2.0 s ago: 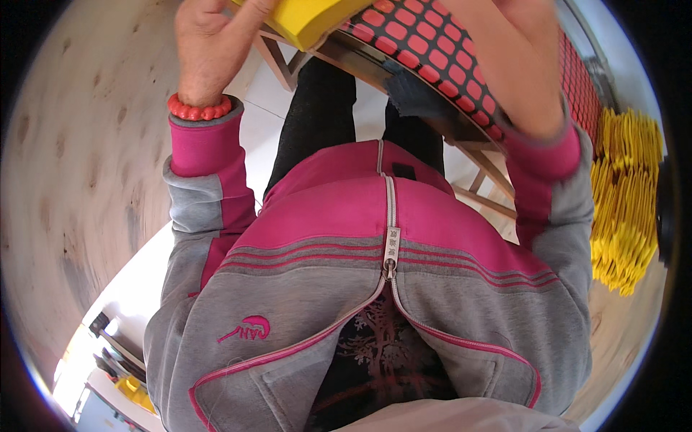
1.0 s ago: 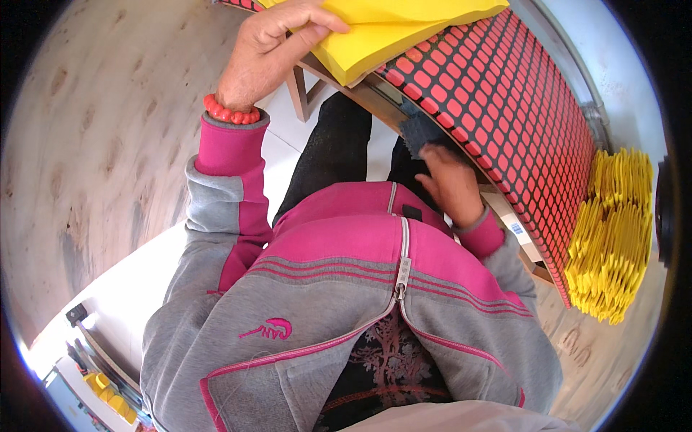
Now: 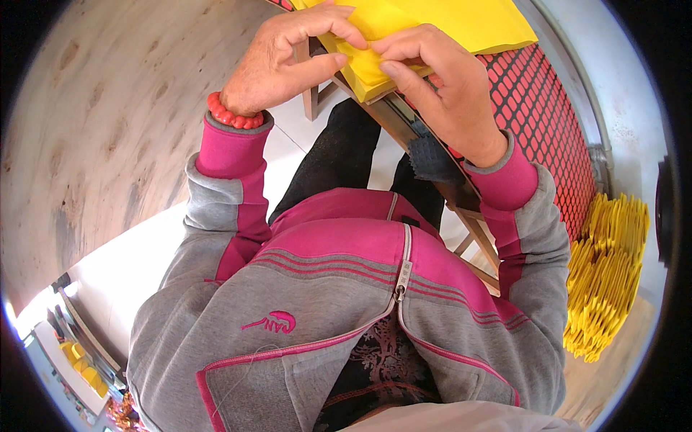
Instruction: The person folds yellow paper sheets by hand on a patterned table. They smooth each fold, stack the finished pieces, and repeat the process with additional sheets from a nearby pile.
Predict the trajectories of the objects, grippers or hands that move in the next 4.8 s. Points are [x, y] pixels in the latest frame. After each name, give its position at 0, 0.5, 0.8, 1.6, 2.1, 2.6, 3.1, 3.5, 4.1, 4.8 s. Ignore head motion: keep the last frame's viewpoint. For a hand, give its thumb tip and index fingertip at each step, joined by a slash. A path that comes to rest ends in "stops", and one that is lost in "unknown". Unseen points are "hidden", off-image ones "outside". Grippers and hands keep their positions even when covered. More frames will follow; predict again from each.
bunch of yellow paper sheets: [411, 17] [408, 16] [407, 18] [409, 16] [409, 16] [406, 15] [406, 16] [383, 57] [419, 38] [410, 25]
left hand: [329, 53]/[350, 46] [347, 46]/[343, 41] [344, 44]/[346, 44] [354, 46]/[350, 44] [351, 44]/[349, 40] [356, 44]/[349, 44] [355, 41]/[349, 42] [342, 24]/[339, 21] [333, 31]/[348, 33] [340, 39]/[361, 37]
right hand: [386, 69]/[388, 56] [387, 82]/[393, 67] [387, 77]/[392, 63] [388, 75]/[394, 62] [385, 72]/[396, 61] [386, 76]/[395, 63] [386, 76]/[399, 63] [395, 205]/[394, 186] [440, 179]/[444, 173] [384, 80]/[385, 63]

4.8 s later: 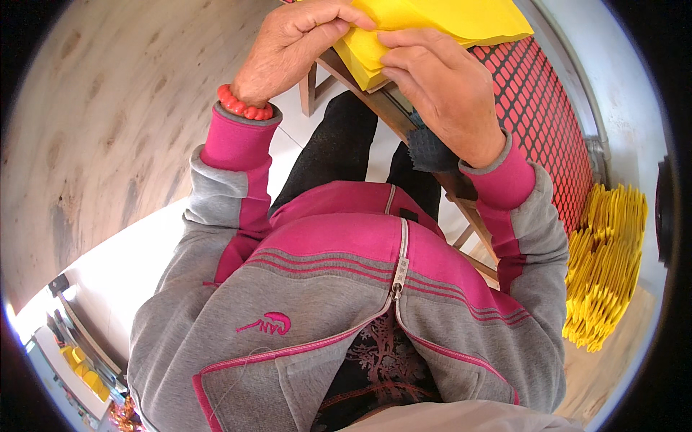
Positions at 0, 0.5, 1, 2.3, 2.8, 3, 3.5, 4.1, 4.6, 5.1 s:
bunch of yellow paper sheets: [411, 15] [409, 13] [389, 21] [385, 23] [390, 21] [389, 20] [385, 21] [413, 24] [434, 16] [388, 12]
left hand: [342, 29]/[363, 27] [351, 49]/[363, 35] [356, 28]/[356, 29] [353, 35]/[351, 31] [357, 34]/[352, 33] [358, 32]/[352, 34] [356, 32]/[352, 34] [344, 8]/[338, 7] [342, 29]/[362, 32] [329, 25]/[349, 29]
right hand: [386, 68]/[388, 51] [394, 60]/[399, 51] [390, 62]/[403, 52] [387, 58]/[401, 48] [393, 54]/[416, 39] [392, 57]/[401, 46] [389, 55]/[402, 45] [428, 178]/[429, 162] [428, 181]/[433, 168] [398, 58]/[406, 43]

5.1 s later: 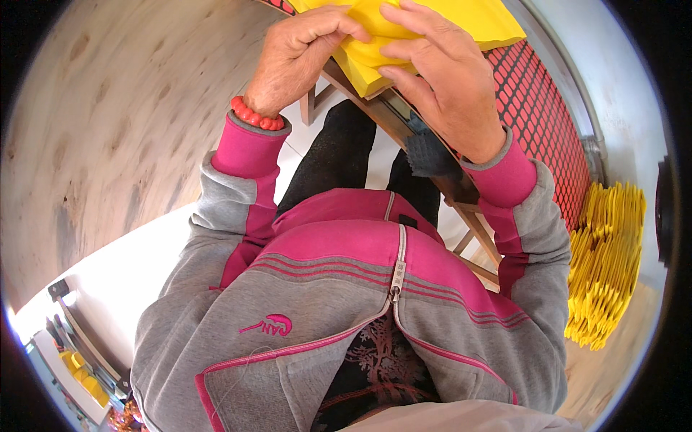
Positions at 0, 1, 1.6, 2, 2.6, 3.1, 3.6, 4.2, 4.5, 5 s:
bunch of yellow paper sheets: [384, 22] [375, 19] [384, 24] [382, 25] [380, 23] [378, 23] [388, 27] [418, 32] stops
left hand: [328, 35]/[347, 38] [332, 41]/[348, 38] [340, 40]/[340, 36] [345, 42]/[342, 36] [336, 38]/[347, 37] [344, 45]/[352, 37] [347, 42]/[348, 39] [338, 36]/[346, 34] [334, 35]/[342, 31] [341, 36]/[350, 34]
right hand: [393, 66]/[401, 51] [390, 59]/[403, 49] [388, 59]/[402, 30] [388, 60]/[399, 49] [387, 57]/[401, 47] [389, 59]/[398, 49] [398, 56]/[407, 37] [432, 178]/[434, 163] [432, 174]/[434, 166] [426, 171]/[437, 164]

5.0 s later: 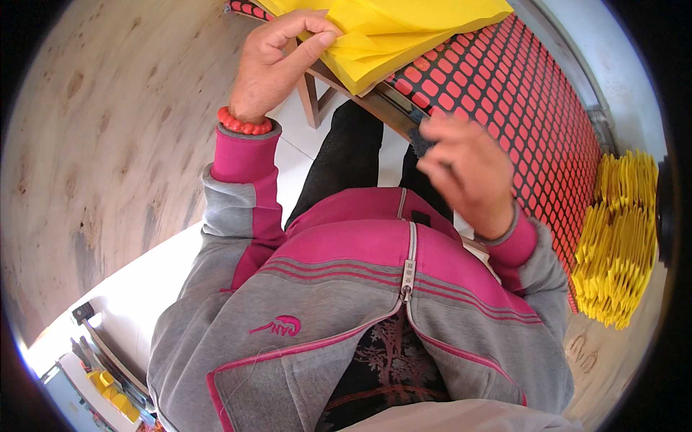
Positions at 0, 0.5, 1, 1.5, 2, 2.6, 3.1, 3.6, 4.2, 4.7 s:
bunch of yellow paper sheets: [400, 18] [363, 14] [361, 15] [361, 19] [357, 18] [352, 16] [351, 17] [371, 38] [394, 22] [402, 18]
left hand: [324, 39]/[332, 35] [328, 42]/[334, 38] [326, 42]/[325, 38] [321, 37]/[324, 31] [330, 53]/[324, 35] [332, 58]/[330, 40] [326, 57]/[326, 37] [334, 35]/[328, 35] [316, 24]/[307, 16] [323, 40]/[342, 38]
right hand: [427, 160]/[437, 152] [372, 48]/[377, 33] [376, 51]/[384, 28] [378, 56]/[384, 43] [374, 44]/[382, 33] [370, 50]/[380, 45] [378, 53]/[385, 44] [394, 187]/[393, 173] [438, 161]/[440, 150] [394, 108]/[390, 94]

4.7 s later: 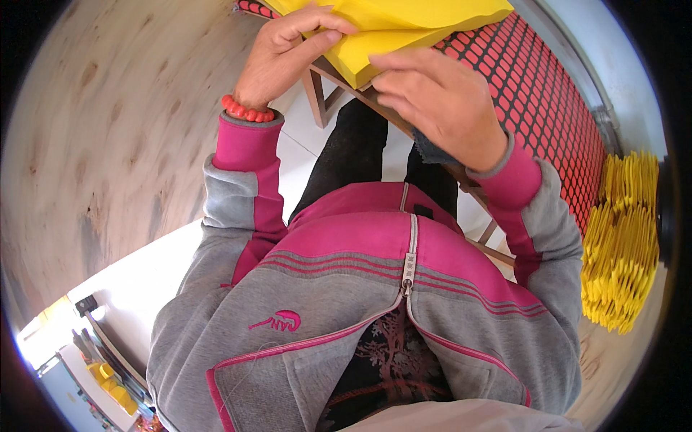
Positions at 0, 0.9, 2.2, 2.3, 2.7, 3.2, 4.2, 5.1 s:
bunch of yellow paper sheets: [400, 15] [375, 11] [359, 24] [359, 24] [354, 28] [357, 25] [354, 26] [392, 17]
left hand: [325, 37]/[343, 35] [332, 51]/[333, 44] [340, 38]/[334, 40] [341, 37]/[335, 40] [335, 48]/[332, 39] [339, 41]/[335, 41] [333, 51]/[336, 38] [311, 17]/[317, 17]
right hand: [391, 99]/[386, 85] [367, 59]/[369, 48] [367, 62]/[374, 47] [367, 62]/[372, 50] [370, 60]/[376, 49] [369, 57]/[379, 42] [368, 61]/[379, 50] [449, 160]/[451, 154]

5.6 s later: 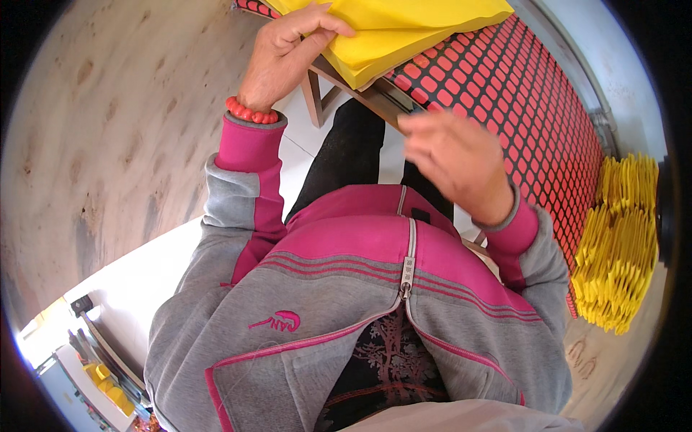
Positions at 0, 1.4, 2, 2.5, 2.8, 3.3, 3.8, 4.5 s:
bunch of yellow paper sheets: [400, 15] [364, 25] stops
left hand: [321, 35]/[340, 33] [337, 39]/[336, 38] [339, 40]/[337, 40] [333, 41]/[334, 36] [339, 42]/[336, 38] [326, 34]/[325, 28] [336, 35]/[332, 31] [336, 45]/[333, 42]
right hand: [412, 154]/[413, 140] [375, 58]/[380, 46] [374, 57]/[381, 45] [373, 58]/[383, 45] [375, 56]/[386, 43] [375, 58]/[379, 49] stops

